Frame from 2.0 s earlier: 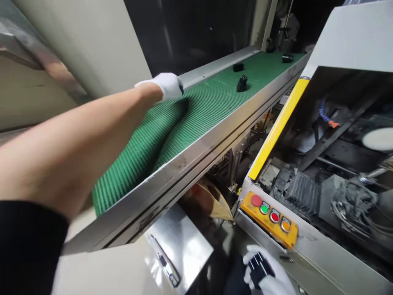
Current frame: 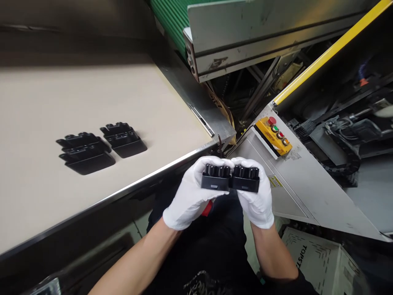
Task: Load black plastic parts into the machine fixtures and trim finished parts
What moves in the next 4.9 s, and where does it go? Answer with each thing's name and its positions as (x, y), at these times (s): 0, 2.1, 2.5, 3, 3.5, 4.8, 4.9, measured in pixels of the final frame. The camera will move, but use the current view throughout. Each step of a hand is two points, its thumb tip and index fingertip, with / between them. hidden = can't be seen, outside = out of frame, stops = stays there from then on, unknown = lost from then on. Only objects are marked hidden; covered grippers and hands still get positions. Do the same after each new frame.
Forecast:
black plastic part: (216, 178) (196, 184) (194, 189) (199, 194) (201, 192) (199, 200) (199, 200)
black plastic part: (246, 179) (234, 198) (237, 208) (225, 192) (214, 191) (223, 200) (223, 202)
left hand: (231, 193)/(221, 166) (207, 196)/(201, 173) (206, 200)/(201, 176) (215, 202)/(207, 182) (210, 199)/(207, 172) (213, 211)/(200, 175) (213, 212)/(198, 174)
right hand: (233, 189)/(241, 165) (218, 201)/(227, 185) (219, 207)/(228, 193) (217, 194)/(216, 179) (212, 197)/(213, 168) (218, 201)/(229, 179) (217, 202)/(230, 179)

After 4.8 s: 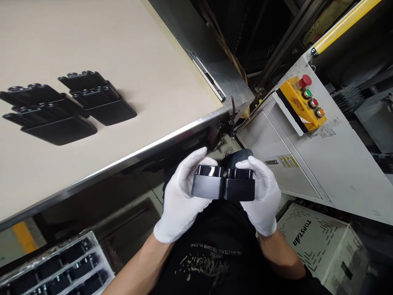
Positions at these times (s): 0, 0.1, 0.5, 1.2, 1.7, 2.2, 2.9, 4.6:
black plastic part: (208, 183) (207, 184) (206, 185) (206, 185) (207, 185) (206, 182) (201, 183) (188, 207)
black plastic part: (239, 185) (239, 187) (238, 188) (238, 188) (227, 183) stops
left hand: (227, 197)/(209, 150) (226, 198)/(206, 150) (220, 192)/(202, 151) (221, 193)/(201, 152) (218, 184)/(208, 156) (210, 184)/(208, 155) (210, 186)/(213, 185) (180, 187)/(203, 197)
right hand: (231, 184)/(250, 159) (230, 185)/(251, 159) (229, 187)/(251, 159) (231, 184)/(251, 158) (227, 181)/(218, 156) (226, 183)/(213, 162) (230, 172)/(224, 187) (226, 188)/(218, 172)

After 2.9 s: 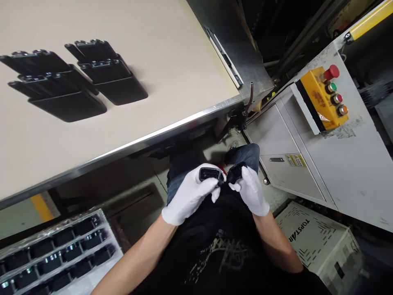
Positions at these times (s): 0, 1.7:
black plastic part: (211, 175) (198, 198)
left hand: (221, 179)/(222, 178) (190, 177)/(213, 190)
right hand: (240, 166)/(232, 181) (238, 182)/(229, 165)

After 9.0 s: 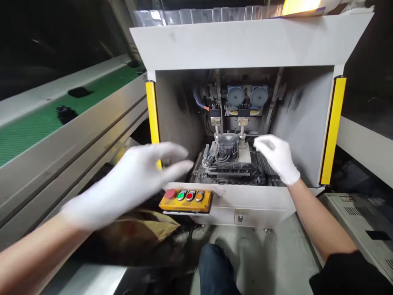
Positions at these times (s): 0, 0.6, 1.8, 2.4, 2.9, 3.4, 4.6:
black plastic part: (215, 112) (215, 107) (209, 88) hidden hidden hidden hidden
black plastic part: (244, 112) (243, 105) (241, 102) (185, 207) hidden hidden hidden
right hand: (254, 145)/(255, 143) (233, 113)/(235, 112) (234, 109)/(237, 109) (187, 201)/(189, 207) unknown

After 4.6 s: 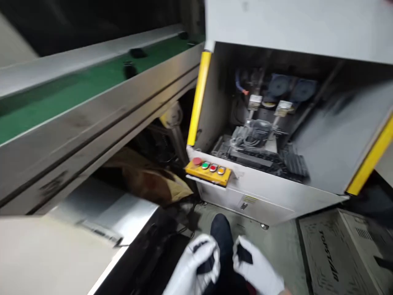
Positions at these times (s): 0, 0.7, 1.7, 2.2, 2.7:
black plastic part: (206, 258) (260, 93) stops
black plastic part: (244, 254) (287, 98) stops
left hand: (218, 242)/(215, 249) (271, 88)/(265, 90) (265, 85)/(264, 94) stops
right hand: (242, 236)/(239, 243) (279, 85)/(283, 94) (290, 83)/(280, 97) (288, 86)/(279, 98) (297, 83)/(290, 91)

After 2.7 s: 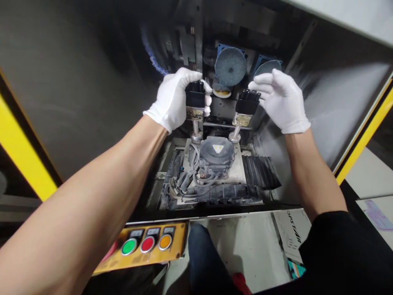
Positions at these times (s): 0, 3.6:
right hand: (261, 73)/(251, 85) outside

